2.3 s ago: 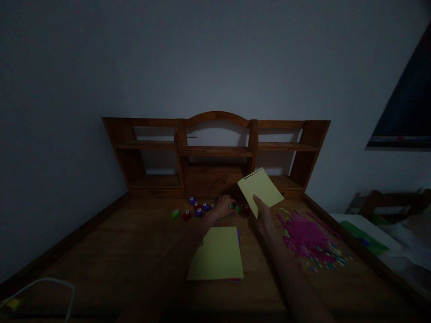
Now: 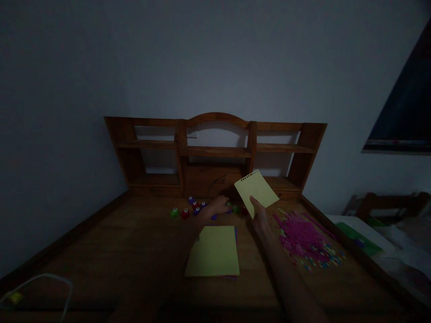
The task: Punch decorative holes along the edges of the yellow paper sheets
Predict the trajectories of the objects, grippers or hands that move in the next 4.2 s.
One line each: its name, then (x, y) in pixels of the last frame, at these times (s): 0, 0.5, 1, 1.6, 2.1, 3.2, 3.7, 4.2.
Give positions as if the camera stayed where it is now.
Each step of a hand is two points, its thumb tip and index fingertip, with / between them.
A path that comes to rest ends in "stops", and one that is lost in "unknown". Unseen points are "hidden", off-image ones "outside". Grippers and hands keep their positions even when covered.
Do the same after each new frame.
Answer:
yellow paper sheet with punched edge: (256, 192) (256, 193) (254, 192) (237, 199) (232, 202) stops
green craft punch: (230, 206) (230, 208) (214, 187) (196, 194) (194, 198) (203, 205) stops
left hand: (233, 208)/(231, 203) (228, 212)/(231, 207) (217, 189)/(213, 182) (197, 197)/(196, 193) (199, 200)/(199, 199) (205, 206)/(206, 204) (209, 210)/(208, 203) (204, 204)/(205, 201)
right hand: (252, 198)/(250, 194) (252, 196)/(249, 194) (250, 197)/(248, 194) (236, 205)/(239, 199) (233, 208)/(236, 202) stops

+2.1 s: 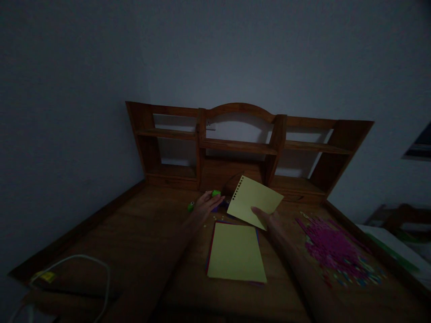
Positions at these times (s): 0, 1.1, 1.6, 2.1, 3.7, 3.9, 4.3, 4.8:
green craft punch: (215, 194) (225, 202) (222, 202) (221, 201) (224, 202) stops
left hand: (219, 196)/(218, 195) (226, 203)/(225, 200) (229, 207)/(227, 200) (224, 200)/(223, 197) (226, 205)/(227, 198) stops

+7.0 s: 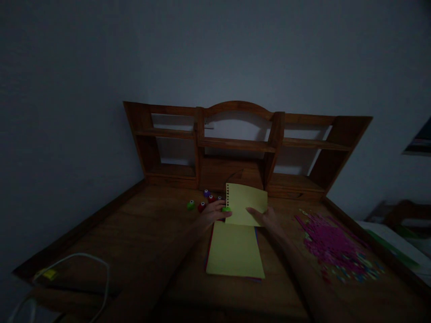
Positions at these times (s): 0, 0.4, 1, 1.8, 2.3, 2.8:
green craft punch: (227, 210) (227, 211) (227, 210) (221, 202) (208, 197) (211, 196)
left hand: (232, 214)/(230, 204) (233, 215)/(232, 205) (233, 214)/(232, 204) (228, 204)/(224, 196) (208, 193)/(211, 195) (218, 198)/(215, 195)

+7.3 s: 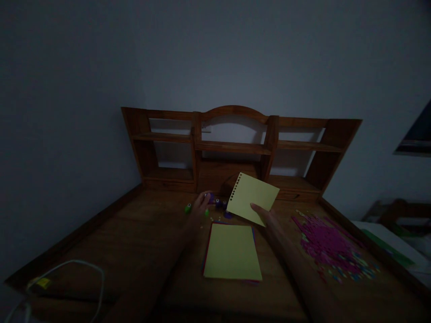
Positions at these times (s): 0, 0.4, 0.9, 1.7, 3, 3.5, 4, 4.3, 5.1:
yellow paper sheet with punched edge: (253, 198) (251, 198) (247, 202) (246, 203) (245, 204) (244, 204) (243, 203) stops
purple craft punch: (209, 196) (213, 200) (216, 200) (220, 207) (222, 211) (222, 212) (221, 212) stops
left hand: (210, 195)/(212, 193) (211, 196)/(215, 195) (219, 205)/(220, 197) (224, 209)/(227, 202) (225, 216)/(228, 213) (225, 216)/(227, 213) (224, 214)/(226, 214) (224, 211)/(226, 211) (220, 208)/(221, 208)
right hand: (254, 205)/(253, 200) (254, 205)/(254, 200) (249, 208)/(250, 204) (248, 208)/(250, 205) (248, 208)/(249, 206) (247, 209)/(248, 206) (247, 208)/(248, 206) (246, 209)/(246, 206) (245, 212)/(245, 205)

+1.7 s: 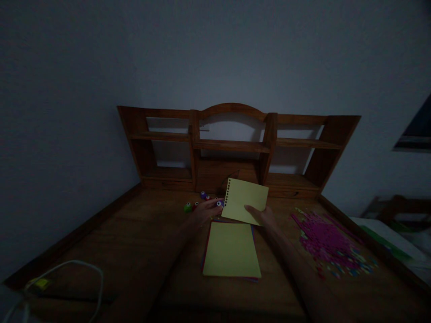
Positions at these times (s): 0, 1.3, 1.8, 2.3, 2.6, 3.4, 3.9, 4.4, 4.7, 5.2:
left hand: (223, 208)/(225, 200) (224, 214)/(227, 211) (224, 214)/(226, 212) (223, 213)/(225, 212) (222, 209)/(225, 209) (219, 207)/(220, 206) (220, 207)/(218, 207) unknown

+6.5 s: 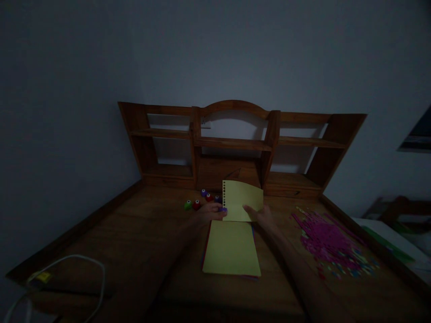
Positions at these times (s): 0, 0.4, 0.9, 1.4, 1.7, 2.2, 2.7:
yellow paper sheet with punched edge: (242, 201) (242, 200) (239, 197) (242, 195) (246, 194) (264, 187) (264, 187)
purple craft punch: (224, 210) (221, 208) (221, 205) (211, 197) (202, 195) (202, 195) (206, 194)
left hand: (226, 214)/(227, 211) (227, 211)/(224, 208) (226, 207)/(224, 205) (210, 191)/(212, 196) (201, 186)/(207, 196) (203, 186)/(207, 199) (206, 187)/(210, 198)
right hand: (246, 206)/(246, 204) (245, 207)/(245, 203) (246, 206)/(244, 205) (248, 204)/(247, 204) (251, 202)/(249, 202) (262, 197)/(260, 195) (261, 198)/(258, 194)

